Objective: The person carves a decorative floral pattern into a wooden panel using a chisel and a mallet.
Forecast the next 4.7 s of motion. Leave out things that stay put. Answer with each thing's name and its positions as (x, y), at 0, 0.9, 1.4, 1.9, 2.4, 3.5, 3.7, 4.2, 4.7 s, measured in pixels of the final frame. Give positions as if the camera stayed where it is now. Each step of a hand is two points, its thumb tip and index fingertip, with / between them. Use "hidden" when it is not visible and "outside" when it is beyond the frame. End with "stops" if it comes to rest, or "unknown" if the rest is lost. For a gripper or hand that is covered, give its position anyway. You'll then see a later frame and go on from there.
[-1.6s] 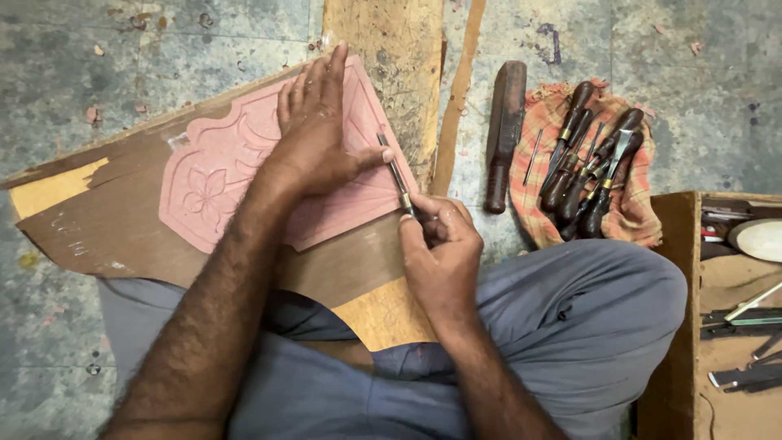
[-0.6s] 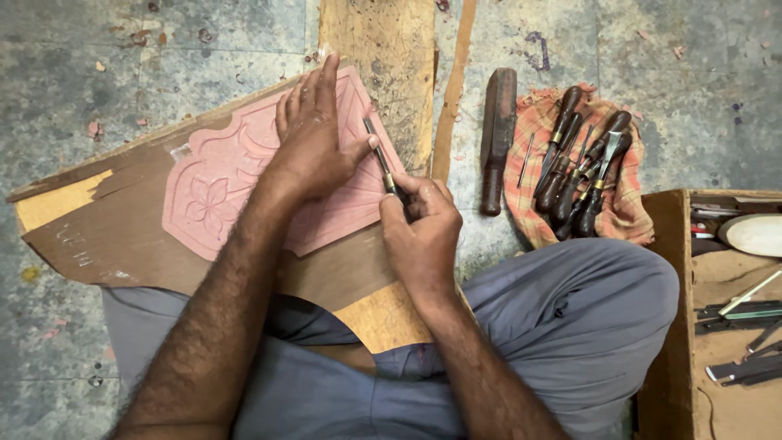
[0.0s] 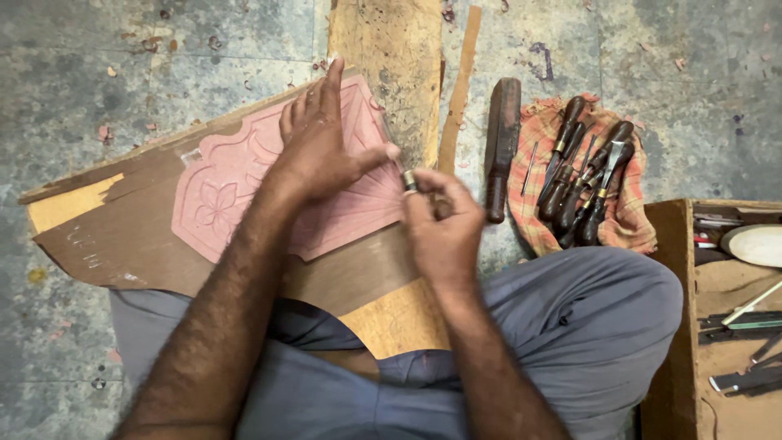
dark-handled carving chisel: (408, 180) (414, 209) (400, 184) (406, 203) (402, 202) (404, 200) (404, 201) (399, 190) (398, 188)
left hand: (391, 163)/(332, 56) (397, 180)/(342, 52) (386, 149)/(332, 43) (390, 170)/(333, 44) (389, 168)/(333, 44) (388, 167)/(331, 40) (389, 167)/(332, 42) (384, 157)/(328, 39) (384, 151)/(326, 39)
right hand: (413, 191)/(415, 169) (417, 232)/(422, 206) (400, 203)/(408, 177) (408, 227)/(414, 204) (404, 223)/(410, 198) (406, 224)/(412, 203) (407, 225)/(413, 204) (402, 212)/(408, 192) (401, 210)/(405, 188)

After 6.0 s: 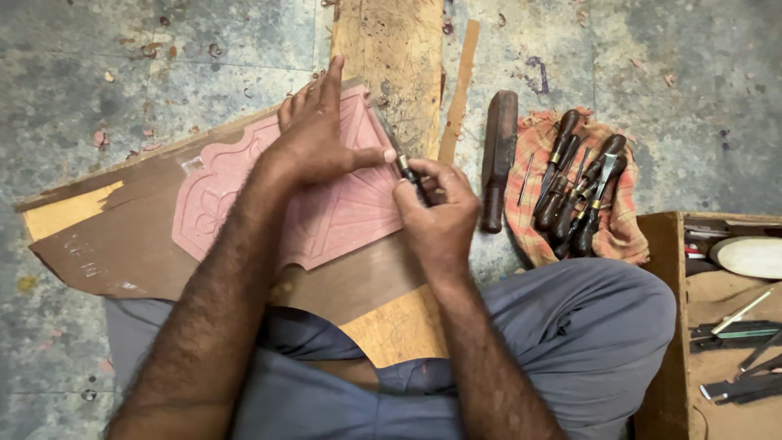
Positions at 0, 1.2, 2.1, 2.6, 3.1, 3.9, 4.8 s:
dark-handled carving chisel: (403, 164) (399, 186) (388, 177) (421, 169) (408, 197) (402, 186) (415, 168)
left hand: (387, 165)/(331, 56) (391, 150)/(333, 57) (378, 139)/(328, 56) (354, 91)/(333, 60) (358, 101)/(341, 69) (394, 158)/(338, 52) (393, 164)/(331, 57)
right hand: (407, 182)/(414, 163) (400, 204)/(407, 183) (390, 192)/(398, 173) (423, 187)/(433, 169) (411, 215)/(419, 193) (403, 204)/(411, 183) (416, 187)/(426, 166)

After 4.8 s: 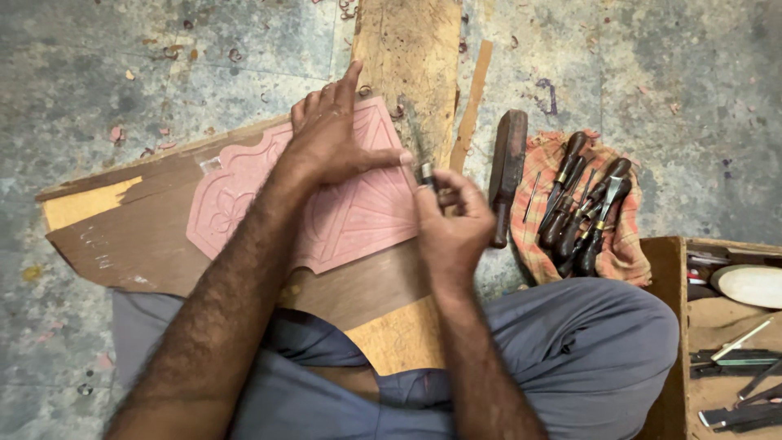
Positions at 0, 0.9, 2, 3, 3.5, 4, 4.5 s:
dark-handled carving chisel: (425, 171) (455, 264) (459, 266) (446, 244) (456, 251) (450, 236) (470, 238)
left hand: (403, 167)/(351, 62) (423, 234)/(385, 126) (432, 232)/(383, 132) (420, 214)/(378, 128) (430, 218)/(385, 128) (419, 208)/(383, 130) (396, 161)/(377, 103)
right hand: (425, 189)/(436, 171) (459, 285)/(465, 264) (465, 286)/(471, 264) (454, 265)/(456, 243) (463, 270)/(466, 248) (455, 253)/(458, 234) (476, 257)/(482, 238)

